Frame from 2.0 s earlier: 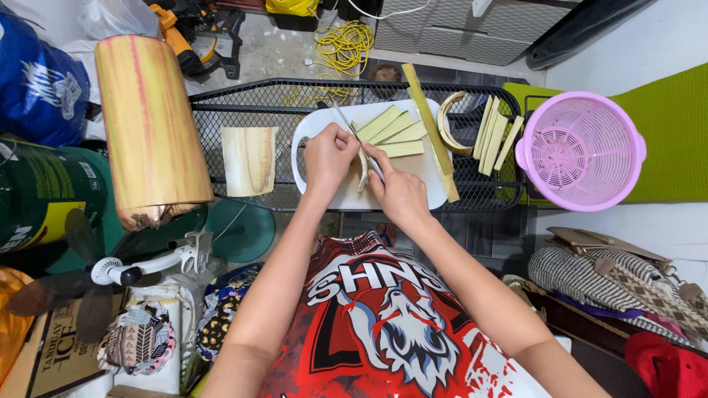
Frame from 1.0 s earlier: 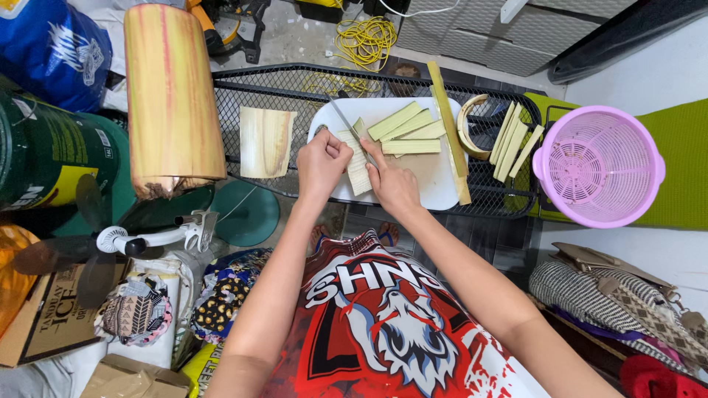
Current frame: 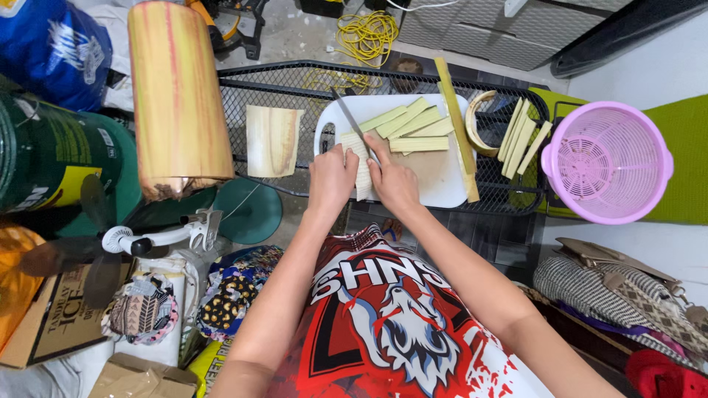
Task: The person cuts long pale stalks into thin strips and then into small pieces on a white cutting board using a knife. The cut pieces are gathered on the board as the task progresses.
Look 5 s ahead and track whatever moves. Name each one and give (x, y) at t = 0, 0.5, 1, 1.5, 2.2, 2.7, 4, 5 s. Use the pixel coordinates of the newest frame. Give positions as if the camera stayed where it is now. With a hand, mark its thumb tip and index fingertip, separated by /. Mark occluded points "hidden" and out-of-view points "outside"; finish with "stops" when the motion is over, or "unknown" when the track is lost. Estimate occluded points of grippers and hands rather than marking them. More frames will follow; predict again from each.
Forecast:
kitchen knife: (356, 129) (364, 142) (375, 135) (400, 150) (428, 135) (466, 125) (491, 142) (330, 144)
thin cream stalk peel sheet: (362, 171) (293, 105) (216, 141) stops
bunch of flat pale green stalk strips: (413, 127) (413, 127) (413, 127) (379, 109) (386, 121) (373, 116) (478, 133) (478, 133)
flat pale green stalk strip: hidden hidden hidden hidden hidden hidden (447, 124) (319, 139)
left hand: (351, 150)/(345, 158) (290, 142)/(292, 118) (321, 163)/(301, 135) (371, 125)/(354, 93) (373, 147)/(371, 126) (372, 147)/(361, 137) (446, 113)/(439, 104) (319, 139)/(313, 131)
right hand: (369, 162)/(369, 135) (375, 172)/(378, 144) (379, 170)/(389, 141) (394, 188)/(407, 172) (415, 171)/(427, 156) (458, 165)/(469, 146) (484, 185)/(492, 164) (350, 188)/(342, 149)

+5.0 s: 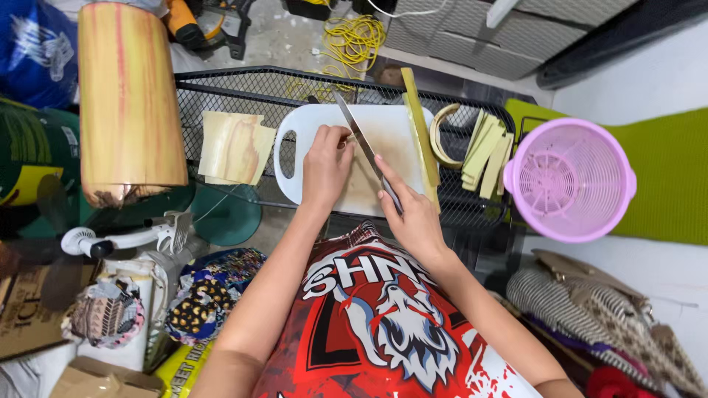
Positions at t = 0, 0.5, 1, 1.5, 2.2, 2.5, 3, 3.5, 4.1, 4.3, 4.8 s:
kitchen knife: (366, 149) (374, 164) (380, 178) (375, 156) (376, 155) (377, 172) (382, 174) (378, 153) (376, 158) (377, 173) (375, 168)
flat pale green stalk strip: (352, 144) (360, 149) (363, 150) stops
left hand: (352, 144)/(347, 136) (358, 141)/(357, 137) (359, 138)/(360, 133) (362, 144)/(359, 140) stops
right hand: (381, 193)/(378, 155) (386, 209)/(385, 177) (389, 216)/(390, 187) (382, 199)/(386, 165) (384, 199)/(386, 167) (383, 211)/(386, 181) (388, 210)/(393, 179) (386, 198)/(389, 162) (383, 204)/(385, 172) (385, 211)/(386, 180) (382, 206)/(384, 177)

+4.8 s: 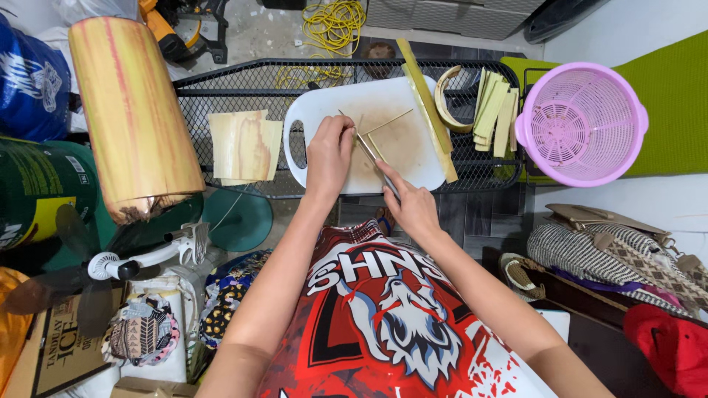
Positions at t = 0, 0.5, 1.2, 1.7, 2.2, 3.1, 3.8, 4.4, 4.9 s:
kitchen knife: (370, 153) (376, 165) (363, 133) (367, 141) (366, 137) (375, 166) (413, 135) (403, 131) (409, 137)
bundle of thin green stalk slivers: hidden (373, 149) (373, 149) (373, 149) (373, 149) (373, 149) (369, 137) (352, 152) (357, 156)
left hand: (351, 130)/(350, 125) (345, 126)/(345, 120) (350, 129)/(347, 124) (345, 124)/(343, 120) (353, 132)/(352, 125) (343, 117)/(340, 114) (373, 153)/(385, 137) (340, 139)/(327, 129) (346, 169)/(347, 140)
right hand: (384, 190)/(380, 160) (386, 195)/(383, 165) (379, 178)/(376, 141) (382, 185)/(380, 150) (381, 181)/(378, 147) (388, 201)/(386, 169) (416, 175)/(425, 142) (414, 168)/(415, 134) (419, 174)/(421, 141)

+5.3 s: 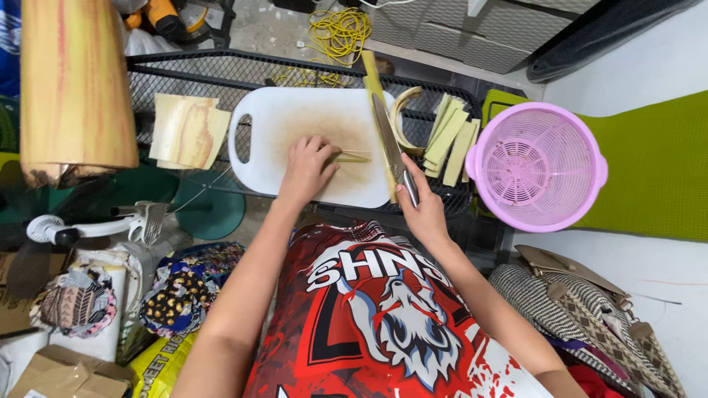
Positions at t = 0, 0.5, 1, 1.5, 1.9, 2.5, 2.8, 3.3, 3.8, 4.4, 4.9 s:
kitchen knife: (394, 149) (382, 149) (364, 148) (368, 148) (489, 161) (571, 171) (542, 149) (404, 144) (378, 142) (373, 158) (374, 160)
bundle of thin green stalk slivers: (346, 156) (339, 137) (325, 130) (330, 131) (307, 141) stops
flat pale green stalk strip: hidden hidden hidden hidden hidden (511, 133) (493, 125) (388, 154) (365, 150) stops
left hand: (336, 167)/(337, 151) (330, 148)/(328, 140) (316, 143)/(314, 132) (328, 142)/(325, 123) (435, 146)/(439, 126) (509, 146)/(510, 121) (491, 130)/(487, 120) (374, 152)/(371, 144) (366, 151)/(359, 141) (360, 140)/(358, 135) (357, 144)/(354, 138)
right hand: (398, 188)/(406, 156) (388, 186)/(394, 154) (371, 185)/(373, 155) (370, 187)/(376, 154) (466, 196)/(495, 172) (553, 210)/(580, 184) (531, 192)/(552, 159) (415, 190)/(419, 153) (389, 187)/(392, 151) (381, 199)/(383, 167) (384, 200)/(387, 169)

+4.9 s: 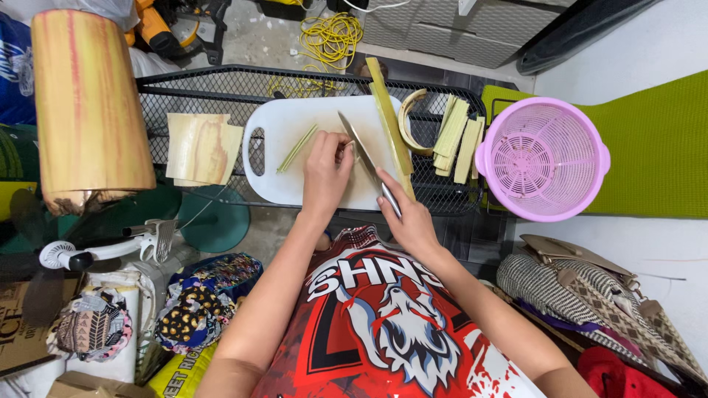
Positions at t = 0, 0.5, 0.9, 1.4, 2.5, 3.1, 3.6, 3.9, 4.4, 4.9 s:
kitchen knife: (368, 163) (357, 159) (368, 181) (380, 153) (374, 180) (382, 161) (381, 150) (383, 169) (377, 183) (358, 150)
left hand: (349, 148)/(346, 142) (346, 149)/(343, 143) (340, 136)/(338, 130) (343, 141)/(341, 135) (346, 138)/(343, 134) (353, 141)/(351, 133) (360, 144)/(359, 139) (356, 142)/(355, 137) (335, 143)/(334, 136) (339, 142)/(337, 139)
right hand: (382, 202)/(381, 170) (371, 197)/(368, 165) (377, 208)/(375, 178) (390, 192)/(393, 160) (384, 211)/(380, 181) (399, 198)/(396, 165) (397, 193)/(394, 157) (397, 205)/(393, 172) (394, 217)/(390, 186) (377, 190)/(371, 155)

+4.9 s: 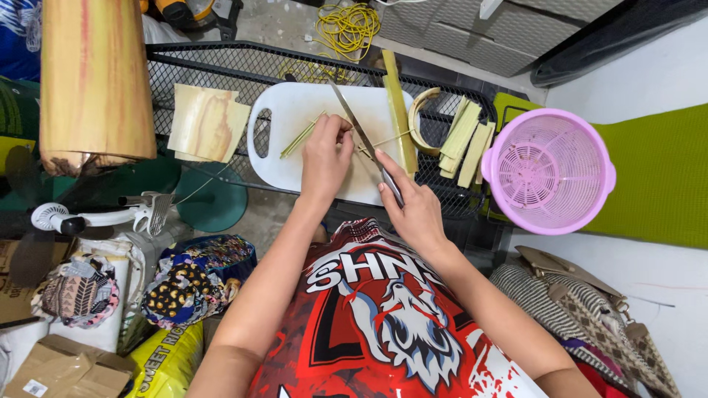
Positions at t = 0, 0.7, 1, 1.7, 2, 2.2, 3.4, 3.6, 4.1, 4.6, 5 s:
kitchen knife: (366, 143) (369, 175) (372, 178) (363, 138) (360, 138) (360, 139) (367, 178) (369, 181) (369, 143) (359, 136) (363, 178)
flat pale green stalk strip: (355, 145) (343, 132) (351, 146) (352, 145) (351, 147) (352, 147) (339, 144) (343, 149) (351, 151) (354, 154) (336, 138)
left hand: (348, 133)/(345, 130) (339, 125)/(340, 119) (348, 137)/(348, 130) (346, 138)/(342, 133) (346, 139)/(343, 136) (346, 140)/(343, 136) (333, 133)/(332, 129) (340, 136)/(339, 131) (344, 138)/(340, 131) (347, 140)/(344, 134) (329, 126)/(328, 123)
right hand: (381, 186)/(379, 150) (375, 204)/(375, 173) (375, 201)/(373, 171) (375, 183)/(376, 145) (372, 181)/(374, 145) (373, 182)/(373, 145) (379, 208)/(374, 179) (378, 206)/(374, 178) (380, 189)/(384, 154) (370, 178)/(372, 142) (372, 204)/(367, 173)

